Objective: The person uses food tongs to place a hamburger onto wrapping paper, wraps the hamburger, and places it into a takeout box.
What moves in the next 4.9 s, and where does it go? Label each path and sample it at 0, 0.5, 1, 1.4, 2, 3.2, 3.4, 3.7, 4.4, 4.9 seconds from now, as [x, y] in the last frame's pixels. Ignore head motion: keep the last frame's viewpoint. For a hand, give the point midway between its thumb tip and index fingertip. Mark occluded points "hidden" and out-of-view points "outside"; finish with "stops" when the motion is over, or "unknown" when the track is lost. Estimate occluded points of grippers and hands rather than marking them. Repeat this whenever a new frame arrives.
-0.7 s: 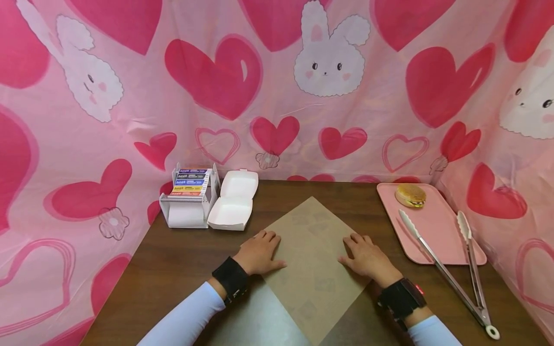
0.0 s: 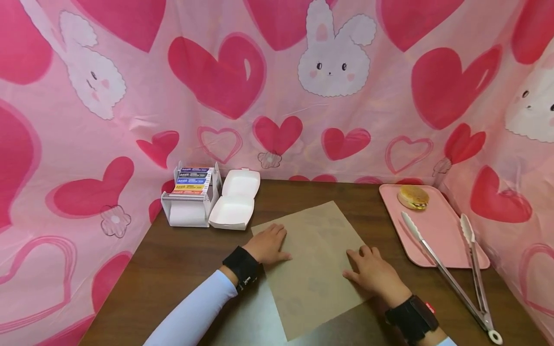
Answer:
pink plastic tray: [432, 224] [432, 224] [432, 224] [432, 224] [432, 224] [430, 222] [429, 223] [425, 225] [418, 229] [418, 230]
metal food tongs: [461, 275] [461, 275] [461, 275] [461, 275] [461, 275] [461, 275] [458, 274] [453, 277] [447, 280] [451, 277]
hamburger: [413, 198] [413, 198] [413, 198] [413, 198] [413, 198] [413, 198] [410, 197] [407, 199] [400, 202] [399, 202]
left hand: [286, 246] [283, 238] [281, 239] [277, 247] stops
right hand: [343, 267] [338, 277] [330, 284] [328, 284] [352, 266] [408, 254] [404, 256] [400, 259] [393, 265] [406, 253]

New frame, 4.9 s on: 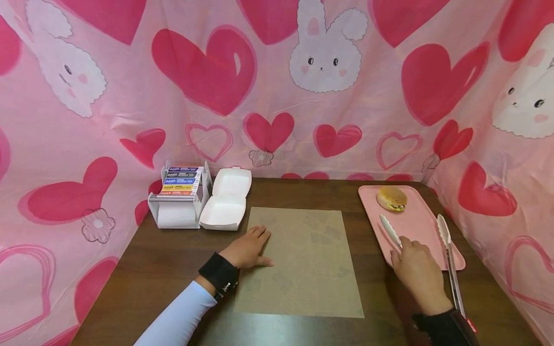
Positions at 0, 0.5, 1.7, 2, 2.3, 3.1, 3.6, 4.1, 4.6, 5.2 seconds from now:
metal food tongs: [441, 273] [434, 265] [438, 271] [438, 269] [438, 252] [424, 232] [424, 231] [394, 240] [371, 256] [348, 271]
hamburger: [391, 199] [391, 199] [391, 199] [391, 199] [391, 199] [392, 199] [391, 196] [357, 202] [330, 219] [304, 237]
right hand: [398, 250] [438, 275] [447, 294] [448, 286] [447, 267] [434, 245] [435, 243] [406, 252] [382, 269] [361, 286]

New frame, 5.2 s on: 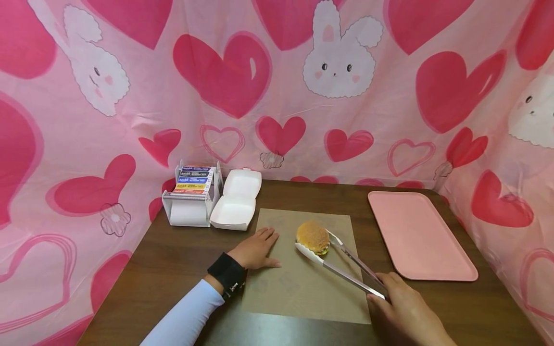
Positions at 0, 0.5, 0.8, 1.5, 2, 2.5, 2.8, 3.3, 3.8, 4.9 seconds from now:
metal food tongs: [356, 275] [348, 281] [346, 281] [348, 276] [369, 259] [419, 250] [437, 248] [446, 252] [446, 252] [451, 259]
hamburger: [313, 239] [304, 245] stops
right hand: [369, 290] [361, 295] [359, 296] [361, 292] [384, 277] [432, 266] [450, 262] [458, 267] [458, 269] [420, 249]

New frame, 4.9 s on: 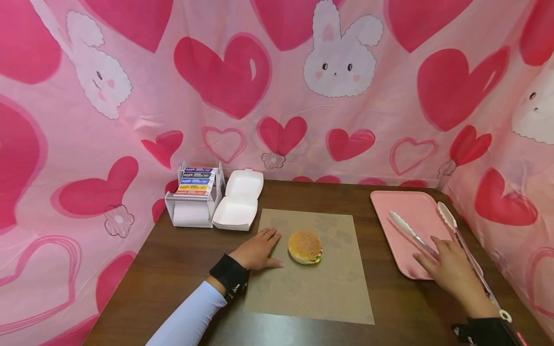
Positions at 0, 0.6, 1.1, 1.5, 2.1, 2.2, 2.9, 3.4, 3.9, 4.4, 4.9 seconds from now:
left hand: [278, 252] [278, 252] [278, 252] [277, 252] [277, 254] [277, 254] [281, 245] [284, 239] [288, 237] [289, 236] [296, 216]
right hand: [424, 249] [363, 243] [338, 248] [336, 249] [336, 250] [336, 250] [339, 260] [338, 271] [337, 279] stops

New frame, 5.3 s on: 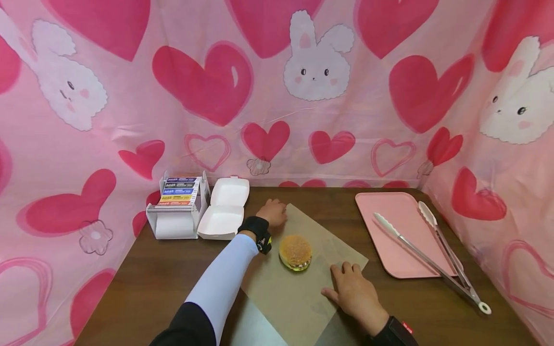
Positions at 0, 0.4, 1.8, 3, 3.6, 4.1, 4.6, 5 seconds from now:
left hand: [283, 213] [283, 211] [288, 204] [292, 255] [290, 266] [295, 267] [298, 260] [299, 261]

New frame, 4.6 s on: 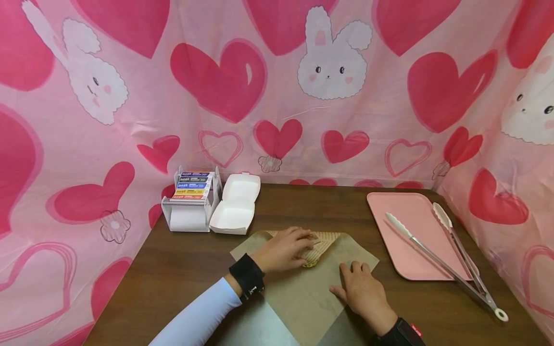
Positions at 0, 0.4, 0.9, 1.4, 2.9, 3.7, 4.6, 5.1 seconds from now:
brown wrapping paper: [306, 276] [306, 276] [304, 276] [304, 277] [303, 259] [303, 254] [304, 256] [307, 256]
left hand: [307, 257] [307, 257] [307, 257] [306, 257] [305, 250] [305, 250] [298, 231] [302, 258]
right hand: [334, 281] [334, 281] [319, 296] [298, 344] [311, 257] [310, 238] stops

